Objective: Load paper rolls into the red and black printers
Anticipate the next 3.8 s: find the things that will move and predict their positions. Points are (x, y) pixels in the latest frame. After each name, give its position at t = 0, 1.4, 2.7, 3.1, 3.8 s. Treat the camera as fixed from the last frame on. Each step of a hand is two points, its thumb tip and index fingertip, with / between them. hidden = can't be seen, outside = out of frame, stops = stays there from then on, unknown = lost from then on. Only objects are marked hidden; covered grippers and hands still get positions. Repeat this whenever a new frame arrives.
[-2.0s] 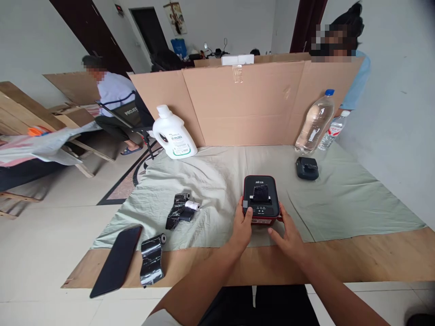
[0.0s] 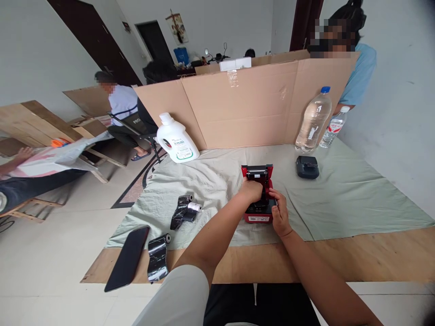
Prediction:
paper roll with long black tail: (180, 211) (183, 208) (255, 200) (256, 198) hidden
paper roll with long black tail: (258, 197) (176, 251) stops
left hand: (263, 199)/(259, 196) (185, 205)/(193, 197) (261, 197)/(261, 194) (252, 178)/(258, 177) (247, 202)/(250, 191)
right hand: (274, 206)/(270, 194) (272, 206)/(268, 196) (263, 212)/(260, 208) (260, 214)/(260, 208) (260, 214)/(263, 207)

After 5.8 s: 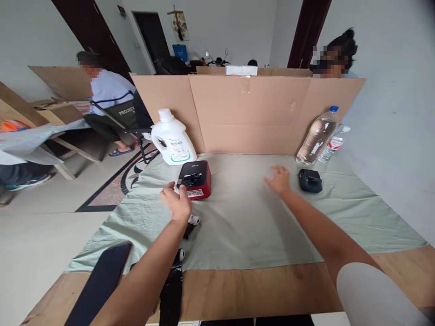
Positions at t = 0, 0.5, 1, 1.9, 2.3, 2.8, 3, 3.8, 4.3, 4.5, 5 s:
small black printer: (310, 180) (300, 185) (262, 217) (265, 221) (265, 220) (264, 220) (264, 220) (263, 220) (265, 220) (266, 221) (262, 221)
left hand: (185, 185)/(182, 183) (257, 223)/(254, 208) (248, 224)/(252, 211) (252, 215)/(257, 198) (252, 218)/(259, 198) (252, 217)/(254, 195) (252, 218)/(256, 197) (258, 200)/(254, 195) (264, 215)/(263, 213) (263, 214)/(261, 210) (256, 213)/(255, 204)
right hand: (264, 179)/(270, 169) (296, 189)/(306, 179) (255, 229)/(265, 209) (261, 238)/(264, 219) (261, 237)/(263, 218) (260, 238)/(267, 220) (259, 237)/(266, 220) (258, 238)/(270, 214) stops

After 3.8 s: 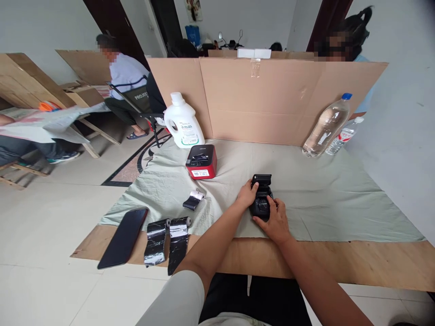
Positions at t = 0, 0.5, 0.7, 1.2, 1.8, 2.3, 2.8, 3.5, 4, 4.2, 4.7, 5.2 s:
small white roll with short black tail: (194, 199) (194, 199) (194, 199) (194, 199) (194, 199) (194, 199) (206, 196) (260, 193) (259, 194) (259, 194) hidden hidden
narrow paper roll with black tail: (262, 195) (263, 193) (264, 195) (260, 193) (266, 194) (200, 235) (198, 231) stops
left hand: (258, 183)/(255, 179) (262, 197)/(261, 195) (262, 196)/(261, 193) (255, 194)/(255, 187) (266, 193)/(267, 186) (202, 225)/(207, 217) (205, 197)/(210, 192) (256, 195)/(258, 192) (256, 184)/(258, 184) (255, 176)/(255, 167) (259, 203)/(258, 190) (252, 201)/(254, 193)
right hand: (255, 216)/(268, 196) (255, 216)/(269, 197) (256, 215)/(270, 196) (254, 217)/(270, 195) (254, 216)/(271, 202) (254, 216)/(269, 199) (255, 216)/(268, 199) (263, 214)/(261, 204) (260, 214)/(260, 203) (260, 215)/(260, 204) (258, 215)/(264, 199) (253, 216)/(265, 195)

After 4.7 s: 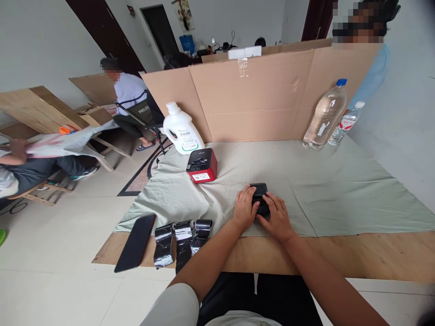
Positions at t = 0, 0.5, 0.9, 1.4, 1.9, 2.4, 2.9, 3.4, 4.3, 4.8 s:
red printer with black lid: (202, 166) (202, 166) (202, 166) (202, 166) (202, 166) (205, 166) (262, 182) (261, 185) stops
small black printer: (259, 199) (257, 200) (255, 197) (310, 162) stops
left hand: (258, 202)/(256, 189) (251, 200)/(253, 192) (235, 192)/(238, 189) (257, 208)/(254, 195) (220, 178)/(216, 170) (192, 162)/(197, 159) (245, 181)/(246, 173) (246, 181)/(247, 171) (248, 190)/(250, 170) (249, 186)/(252, 174)
right hand: (259, 213)/(263, 197) (253, 214)/(264, 193) (246, 208)/(255, 188) (301, 168)/(313, 156) (262, 164)/(267, 152) (208, 176)/(211, 159) (269, 201)/(273, 178) (272, 188)/(270, 181) (268, 192)/(270, 184) (271, 194)/(271, 185)

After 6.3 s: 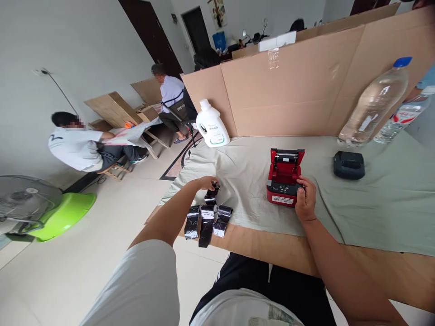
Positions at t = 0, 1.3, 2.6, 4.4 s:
red printer with black lid: (284, 183) (287, 179) (286, 182) (228, 159)
paper roll with long black tail: (207, 224) (278, 201) (286, 179) hidden
left hand: (215, 191)/(219, 185) (276, 190)/(282, 186) (276, 164)/(279, 156) (220, 159)/(221, 158)
right hand: (301, 189)/(297, 182) (283, 193)/(294, 179) (288, 194)/(286, 191) (230, 173)/(236, 157)

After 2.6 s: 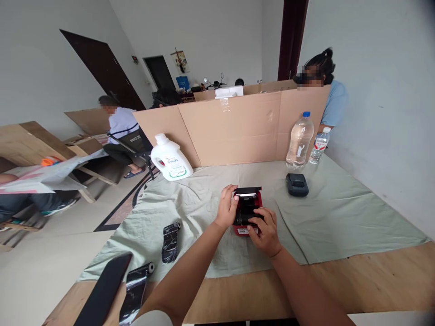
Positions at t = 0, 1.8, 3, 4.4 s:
red printer with black lid: (248, 212) (191, 194) stops
small black printer: (296, 184) (296, 184) (247, 212) (245, 219)
left hand: (236, 195)/(239, 186) (180, 195)/(181, 194) (237, 224)/(239, 211) (235, 219)/(239, 203)
right hand: (252, 225)/(250, 221) (193, 210)/(200, 190) (243, 221)/(252, 203) (239, 231)/(245, 220)

